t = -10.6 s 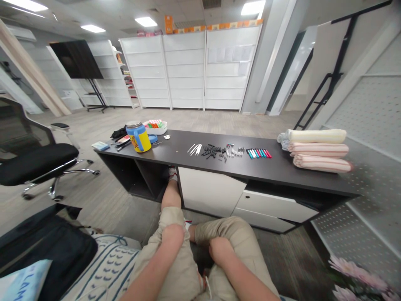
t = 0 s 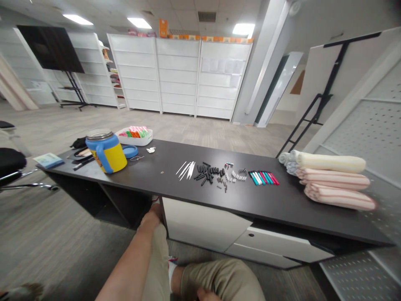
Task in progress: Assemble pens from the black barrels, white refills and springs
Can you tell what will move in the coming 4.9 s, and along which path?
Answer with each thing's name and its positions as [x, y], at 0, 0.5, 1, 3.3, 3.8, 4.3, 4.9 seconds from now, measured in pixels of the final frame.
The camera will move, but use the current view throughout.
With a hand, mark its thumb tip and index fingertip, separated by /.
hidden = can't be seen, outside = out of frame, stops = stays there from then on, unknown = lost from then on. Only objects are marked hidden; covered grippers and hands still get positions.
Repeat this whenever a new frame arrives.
red pen barrel: hidden hidden hidden hidden [235, 220] [179, 169] [178, 169]

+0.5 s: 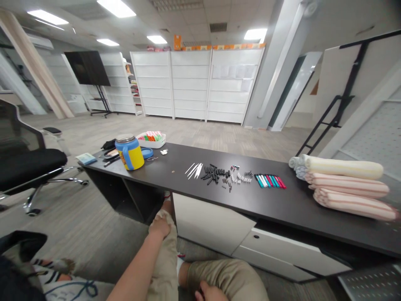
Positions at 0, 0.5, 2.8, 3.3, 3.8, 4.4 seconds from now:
red pen barrel: hidden hidden hidden [235, 214] [188, 168] [188, 169]
left hand: [170, 224]/[163, 215] [174, 262]/[173, 252] unknown

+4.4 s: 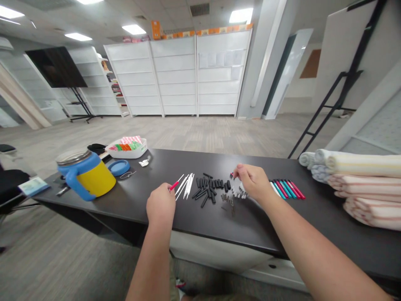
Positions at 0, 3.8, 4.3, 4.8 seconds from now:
red pen barrel: [174, 186] hidden [216, 187] [216, 186]
right hand: [240, 166]/[236, 180] [235, 184]/[243, 180] [236, 183]/[244, 180] [238, 180]/[248, 177]

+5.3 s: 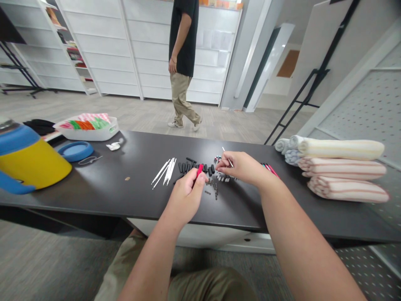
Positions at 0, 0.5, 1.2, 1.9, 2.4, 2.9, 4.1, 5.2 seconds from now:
red pen barrel: [200, 170] [200, 170] [200, 170] [200, 170] [199, 165] [197, 161] hidden [201, 172]
white pen refill: [227, 157] [227, 157] [226, 158] [225, 159] [226, 154] [225, 151] [224, 153] [219, 156]
small pen clicker part: hidden hidden hidden hidden [216, 167] [209, 164] [205, 166] [205, 172]
right hand: [222, 171]/[231, 166] [221, 171]/[230, 167] [222, 173]/[228, 169] [224, 173]/[227, 172] [221, 169]/[230, 167] [213, 165]/[227, 162] [207, 167]/[224, 170] [204, 174]/[221, 172]

